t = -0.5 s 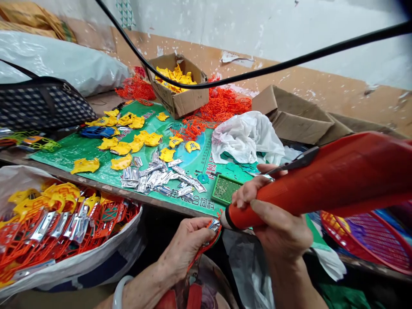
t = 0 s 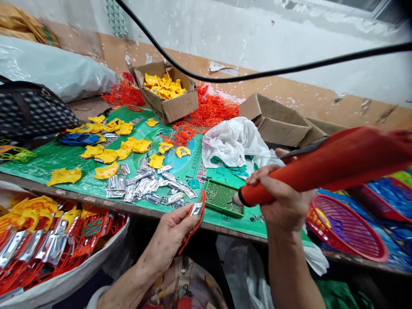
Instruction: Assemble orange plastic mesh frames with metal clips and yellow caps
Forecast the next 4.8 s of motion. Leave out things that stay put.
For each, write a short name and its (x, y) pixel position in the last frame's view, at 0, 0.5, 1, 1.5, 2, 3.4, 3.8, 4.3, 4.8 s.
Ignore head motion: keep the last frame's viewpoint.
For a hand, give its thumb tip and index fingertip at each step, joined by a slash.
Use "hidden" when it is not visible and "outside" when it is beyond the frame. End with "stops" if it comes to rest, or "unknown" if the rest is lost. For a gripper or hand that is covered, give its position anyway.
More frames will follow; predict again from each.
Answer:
red electric screwdriver: (319, 167) (280, 168) (274, 168) (280, 166) (273, 171) (269, 162) (276, 162) (277, 164) (277, 165)
orange plastic mesh frame: (194, 220) (197, 222) (197, 221) (194, 221) (188, 221) (186, 220) (184, 227) (183, 231) (183, 232)
left hand: (202, 215)/(207, 215) (208, 212)/(204, 214) (208, 209)/(204, 214) (204, 213)/(200, 218) (201, 211)/(195, 220) (200, 208)/(202, 201) (199, 221)/(205, 216) (195, 224)/(197, 227) (197, 223)/(198, 228)
right hand: (261, 178)/(274, 163) (249, 173)/(253, 174) (245, 175)/(250, 175) (248, 173)/(254, 172) (228, 189)/(240, 169) (228, 182)/(233, 165) (239, 181)/(242, 164) (238, 184)/(242, 161) (233, 187)/(239, 164)

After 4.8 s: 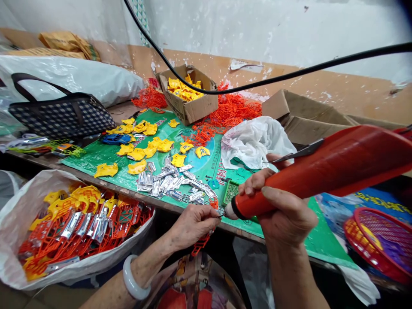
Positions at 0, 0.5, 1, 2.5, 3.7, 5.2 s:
red electric screwdriver: (321, 170) (329, 175) (307, 177) (304, 176) (309, 175) hidden
left hand: (220, 222)/(220, 228) (216, 214)/(221, 219) (216, 213)/(224, 213) (213, 211)/(217, 214) (211, 220)/(211, 218) (212, 211)/(214, 213)
right hand: (265, 190)/(272, 166) (275, 190)/(283, 162) (248, 197)/(256, 168) (245, 194)/(256, 163) (245, 192)/(249, 174) (238, 199)/(244, 191)

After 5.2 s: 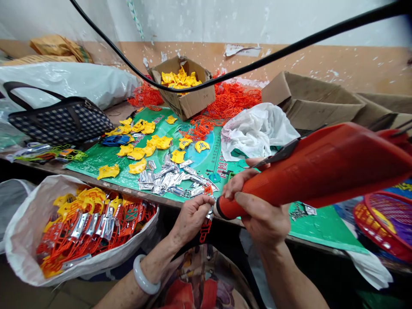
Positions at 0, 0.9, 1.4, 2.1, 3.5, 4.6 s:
red electric screwdriver: hidden (296, 147) (275, 82) stops
orange plastic mesh frame: (207, 220) (211, 218) (196, 227) (178, 210) (179, 197) (190, 190)
left hand: (212, 205)/(215, 206) (206, 221)/(213, 203) (195, 208)/(202, 208) (171, 190)/(177, 191) (181, 199)/(179, 182) (192, 200)/(197, 188)
right hand: (234, 192)/(240, 184) (260, 162)/(268, 158) (203, 234)/(197, 204) (190, 193)/(191, 188) (183, 191)/(186, 178) (198, 194)/(200, 191)

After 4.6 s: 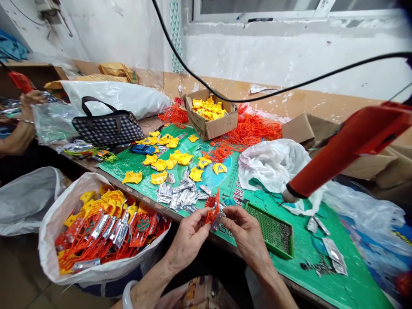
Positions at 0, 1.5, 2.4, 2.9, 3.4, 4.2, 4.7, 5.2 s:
orange plastic mesh frame: (211, 212) (248, 235) (243, 231) (244, 231) (244, 232) (248, 237) stops
silver metal clip: (217, 221) (248, 260) (250, 255) hidden hidden hidden hidden hidden
left hand: (212, 223)/(218, 211) (234, 258)/(256, 255) (237, 254)/(254, 254) (242, 256)/(257, 259) (241, 255)/(252, 255) (239, 257)/(253, 259) (242, 257)/(256, 258) (241, 259)/(253, 263)
right hand: (219, 218)/(221, 216) (252, 261)/(251, 249) (251, 256)/(251, 252) (251, 255)/(246, 247) (248, 258)/(243, 252) (256, 262)/(249, 258) (253, 263)/(248, 261) (252, 263)/(248, 259)

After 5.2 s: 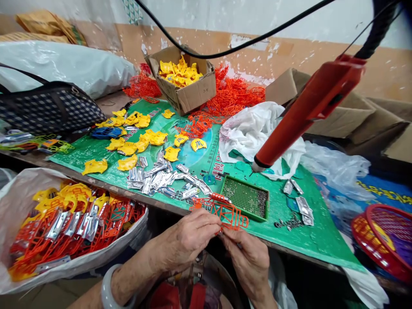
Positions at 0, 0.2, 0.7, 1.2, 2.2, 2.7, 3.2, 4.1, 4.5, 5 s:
red electric screwdriver: (309, 110) (309, 110) (309, 110) (309, 110) (309, 110) (309, 110) (309, 110) (302, 101) (314, 143) (320, 162)
orange plastic mesh frame: (221, 214) (218, 211) (223, 211) (223, 211) (224, 218) (217, 225) (215, 241) (208, 247) (208, 232) (211, 237)
silver metal clip: hidden hidden hidden hidden hidden hidden hidden (214, 235) (213, 222) (216, 227)
left hand: (212, 235)/(223, 236) (211, 234)/(225, 235) (204, 226)/(212, 224) (207, 226)/(217, 228) (210, 241)/(208, 241) (220, 253)/(220, 253) (217, 267)/(223, 275) (218, 244)/(225, 251) (217, 228)/(219, 239) (220, 234)/(222, 244)
right hand: (223, 236)/(218, 234) (225, 232)/(217, 225) (229, 231)/(226, 225) (228, 232)/(226, 226) (222, 235)/(221, 225) unknown

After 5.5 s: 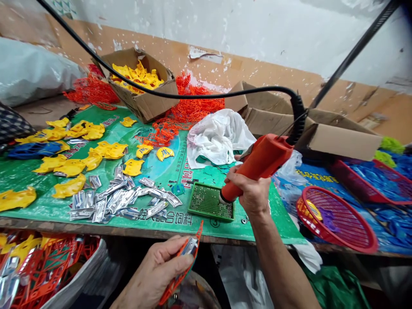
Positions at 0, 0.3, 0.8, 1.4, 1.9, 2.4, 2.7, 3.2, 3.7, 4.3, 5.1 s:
red electric screwdriver: (256, 167) (256, 168) (268, 165) (281, 183) (270, 185) (274, 190) (278, 192) (283, 195) (287, 178) (270, 172) (267, 172)
orange plastic mesh frame: (183, 262) (181, 228) (183, 227) (176, 246) (175, 247) (177, 248) (176, 252) (177, 253) (178, 247) (180, 242) (186, 242)
silver metal clip: (189, 247) (182, 233) (185, 230) (182, 232) (182, 233) (183, 234) (183, 237) (183, 238) (183, 231) (183, 226) (187, 227)
left hand: (195, 257)/(202, 256) (187, 239)/(194, 231) (191, 234)/(200, 235) (190, 243)/(194, 242) (192, 246)/(190, 250) (195, 246)/(195, 250) (197, 247)/(196, 253) (196, 248)/(197, 249) (192, 236)/(194, 232) (191, 229)/(194, 220) (195, 229)/(195, 227)
right hand: (228, 174)/(232, 173) (226, 176)/(233, 174) (235, 173)/(243, 171) (226, 204)/(236, 163) (216, 209)/(228, 167) (216, 212)/(226, 179) (213, 217)/(224, 179) (212, 217)/(222, 184) (236, 186)/(252, 157) (235, 178)/(244, 174) (232, 180)/(241, 176)

